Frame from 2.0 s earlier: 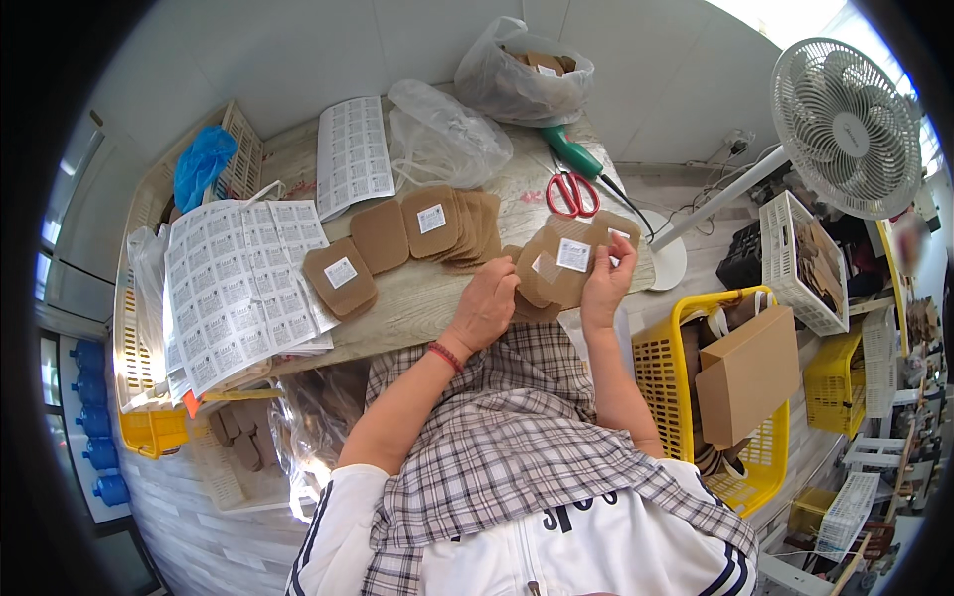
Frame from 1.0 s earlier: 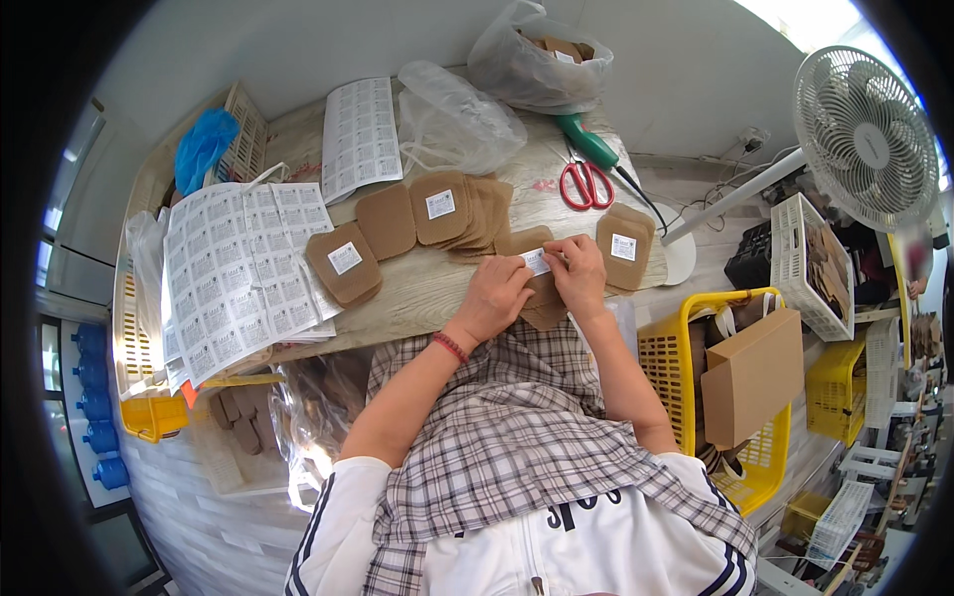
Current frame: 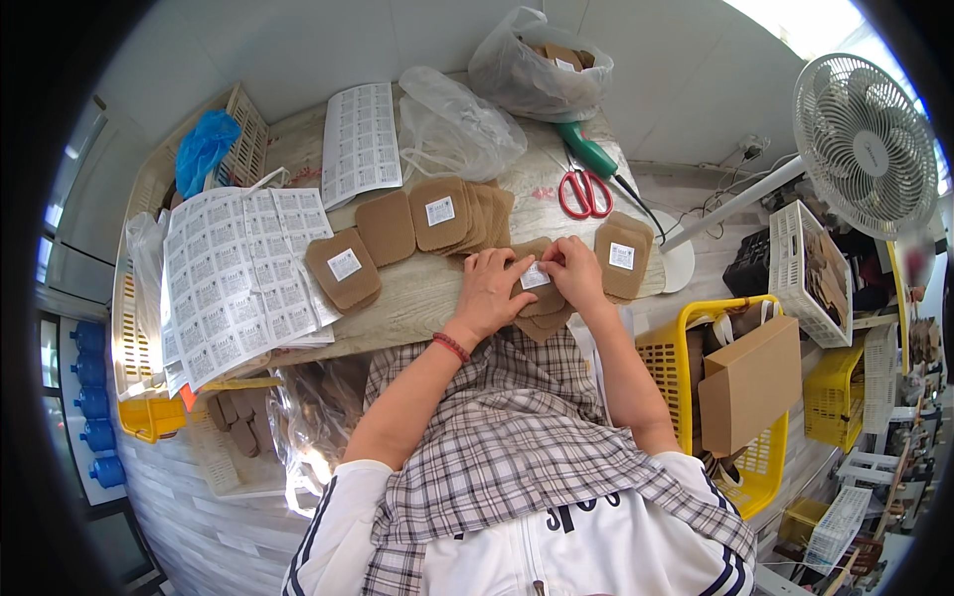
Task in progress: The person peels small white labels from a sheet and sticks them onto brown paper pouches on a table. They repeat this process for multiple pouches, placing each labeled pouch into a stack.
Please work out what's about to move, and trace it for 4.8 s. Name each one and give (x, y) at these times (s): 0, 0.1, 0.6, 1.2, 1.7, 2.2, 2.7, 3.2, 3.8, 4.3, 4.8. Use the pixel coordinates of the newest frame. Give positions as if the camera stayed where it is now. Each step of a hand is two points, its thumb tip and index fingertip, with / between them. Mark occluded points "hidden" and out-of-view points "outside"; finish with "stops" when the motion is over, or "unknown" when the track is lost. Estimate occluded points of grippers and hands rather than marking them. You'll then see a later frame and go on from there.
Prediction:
small white label: (534, 274) (533, 276) (534, 275) (536, 275) (571, 260) (539, 267) (539, 272) (538, 271) (537, 274) (538, 273) (545, 262)
left hand: (532, 299)/(531, 259) (532, 299)/(531, 259) (532, 300)/(530, 259) (532, 300)/(531, 259) (532, 298)/(532, 262) (527, 303)/(531, 289) (525, 302)/(528, 292) (525, 302)/(528, 282) (524, 301)/(534, 285) (524, 301)/(535, 285) (518, 290)/(522, 276)
right hand: (542, 267)/(549, 261) (547, 269)/(550, 266) (549, 268)/(555, 260) (554, 266)/(559, 262) (583, 259)/(585, 262) (552, 260)/(556, 261) (552, 262)/(556, 261) (552, 263)/(556, 263) (551, 263)/(554, 263) (552, 266)/(564, 253) (568, 247)/(574, 242)

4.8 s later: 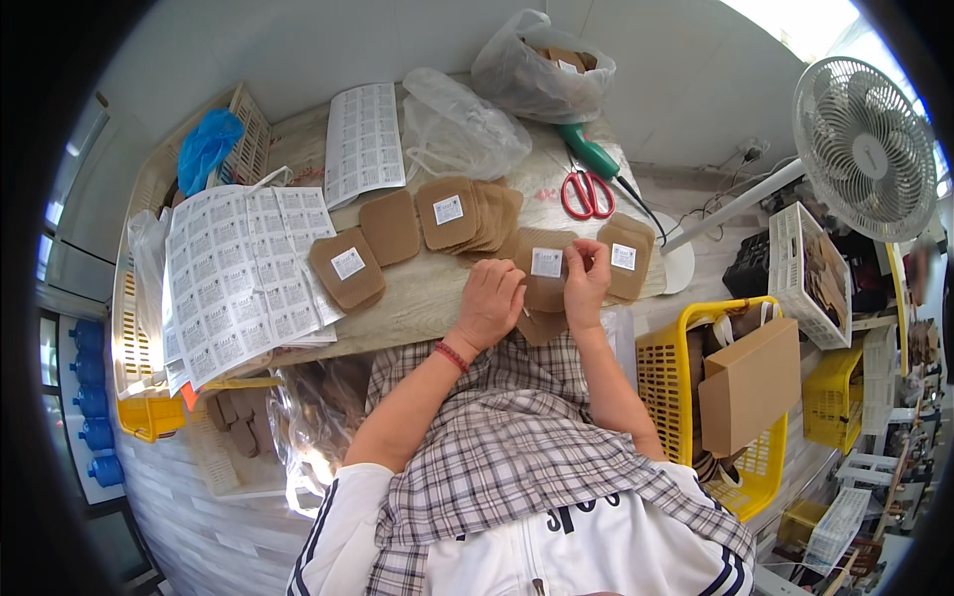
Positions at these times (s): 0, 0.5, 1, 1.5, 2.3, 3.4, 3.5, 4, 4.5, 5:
brown pouch: (546, 268) (610, 250) stops
small white label: (547, 262) (612, 246) stops
small white label: hidden (551, 283) (549, 285) (548, 288) (579, 275) (549, 279) stops
left hand: (521, 290)/(524, 276) (530, 299)/(537, 278) (528, 298)/(545, 270) (528, 297)/(549, 269) (529, 295)/(544, 267) (523, 305)/(529, 292) (523, 304)/(531, 289) (523, 304)/(538, 279) (525, 302)/(536, 281) (522, 307)/(549, 287)
right hand: (570, 247)/(576, 243) (614, 254)/(618, 246) (560, 278)/(567, 275) (563, 282)/(566, 279) (595, 275)/(599, 275) (565, 274)/(571, 270) stops

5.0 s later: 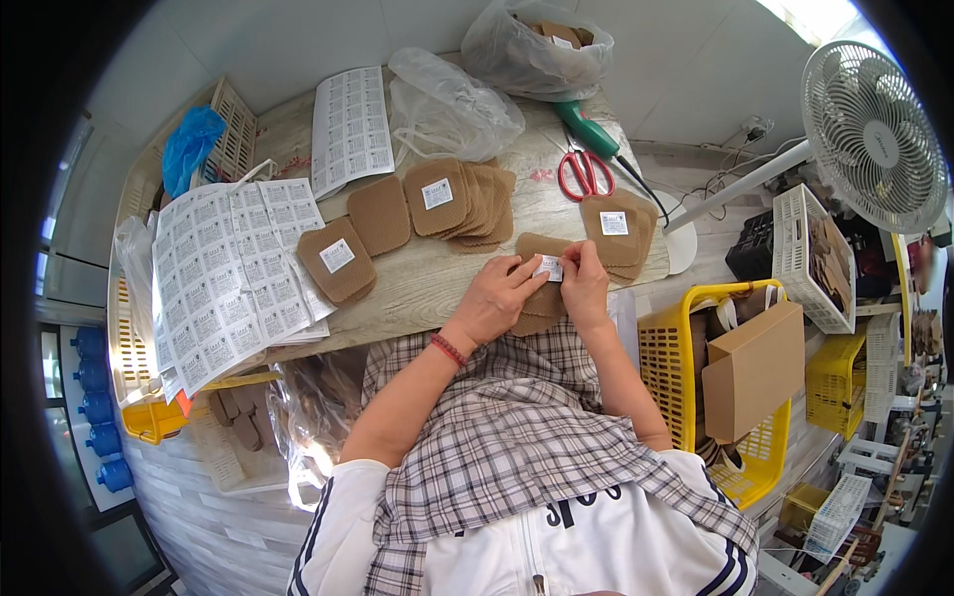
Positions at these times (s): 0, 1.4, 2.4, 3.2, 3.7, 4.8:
brown pouch: (546, 277) (604, 233) stops
small white label: (549, 268) (607, 226) stops
left hand: (520, 293)/(547, 273) (515, 278)/(529, 265) (519, 282)/(531, 255) (517, 281)/(533, 255) (513, 284)/(535, 250) (510, 296)/(521, 282)
right hand: (565, 258)/(569, 254) (606, 234)/(610, 223) (537, 266)/(547, 257) (544, 281)/(548, 279) (569, 279)/(576, 280) (546, 249)/(552, 246)

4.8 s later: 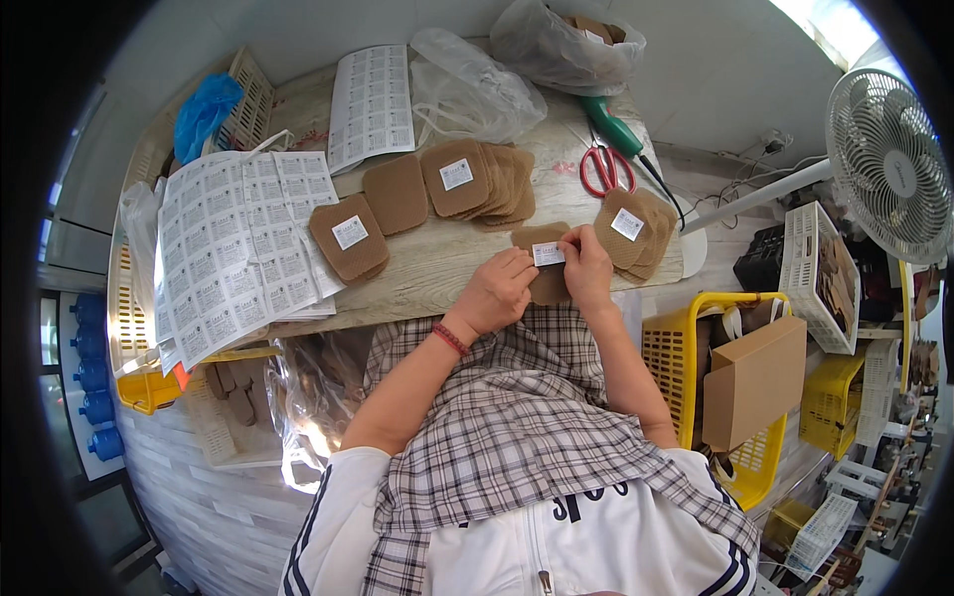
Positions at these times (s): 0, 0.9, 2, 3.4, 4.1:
brown pouch: (546, 265) (548, 265) (548, 263) (547, 261) (598, 230)
small white label: (549, 253) (551, 253) (549, 250) (548, 254) (598, 225)
left hand: (523, 286)/(535, 273) (524, 286)/(533, 272) (523, 281)/(544, 260) (527, 285)/(541, 270) (450, 212)/(448, 208)
right hand: (563, 242)/(568, 240) (563, 240)/(569, 238) (562, 239)/(568, 238) (566, 251)/(573, 241) (652, 223)/(662, 221)

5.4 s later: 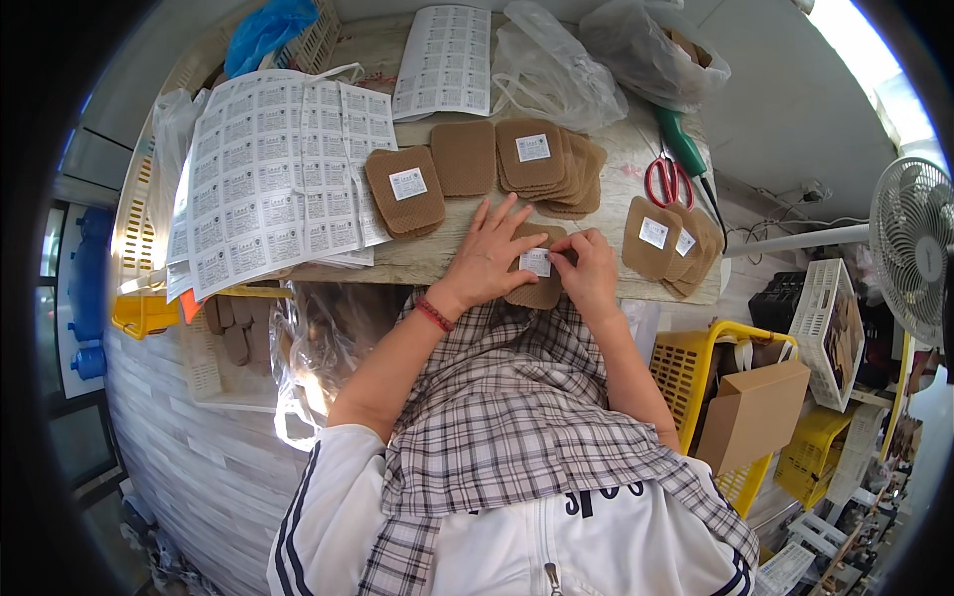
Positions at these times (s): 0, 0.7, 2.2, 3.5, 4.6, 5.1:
brown pouch: (535, 268) (535, 266) (533, 260) (533, 259) (649, 247) (645, 245)
brown pouch: (532, 152) (532, 152) (532, 152) (532, 152) (528, 153) (535, 180)
small white label: (535, 262) (535, 262) (537, 252) (536, 254) (647, 243) (647, 243)
small white label: (532, 148) (532, 148) (532, 148) (532, 148) (529, 148) (537, 178)
left hand: (534, 280)/(546, 239) (536, 280)/(546, 238) (509, 274)/(518, 259) (512, 277)/(524, 260) (514, 188)/(517, 183) (512, 213)/(516, 203)
right hand: (551, 258)/(558, 250) (553, 258)/(560, 255) (552, 243)/(559, 240) (556, 241)/(568, 230) (682, 244)/(693, 238) (610, 239)/(616, 228)

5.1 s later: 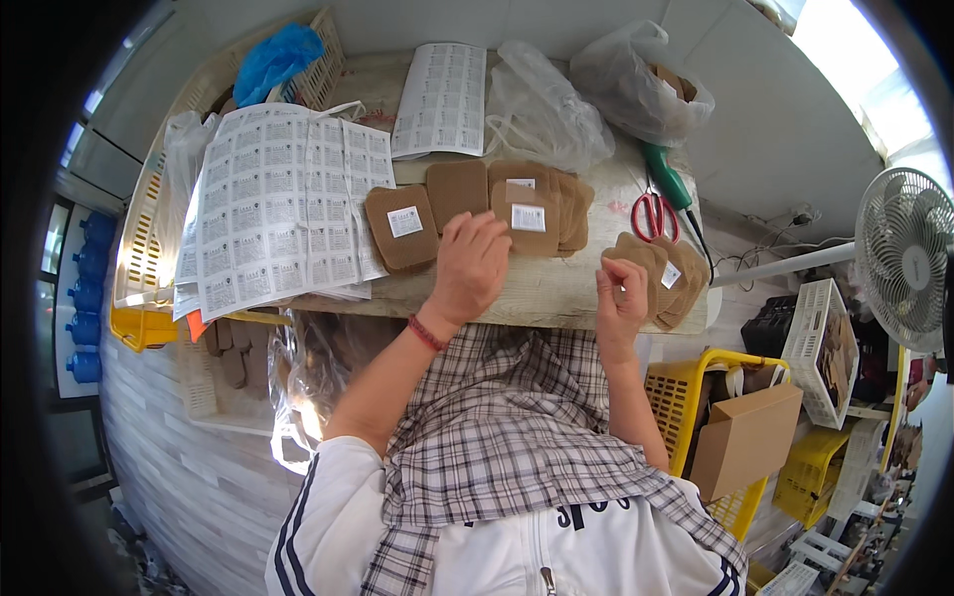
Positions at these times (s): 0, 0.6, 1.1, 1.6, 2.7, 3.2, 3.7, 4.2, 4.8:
brown pouch: (526, 219) (529, 293) (529, 297) (530, 295) (525, 293) (524, 293) (522, 291) (524, 291) (638, 281)
small white label: (528, 218) (529, 286) (528, 292) (526, 301) (529, 283) (527, 283) (525, 285) (527, 283) (641, 275)
left hand: (504, 251)/(508, 241) (524, 298)/(535, 264) (524, 306)/(537, 269) (523, 309)/(535, 267) (501, 304)/(508, 291) (503, 305)/(511, 284) (509, 310)/(519, 290) (506, 306)/(519, 284) (497, 219)/(501, 215)
right hand: (597, 275)/(604, 264) (544, 280)/(550, 273) (542, 283)/(549, 280) (543, 307)/(547, 304) (545, 275)/(551, 273) (544, 277)/(550, 275) (539, 279)/(545, 274) (544, 277)/(558, 262) (660, 271)/(669, 269)

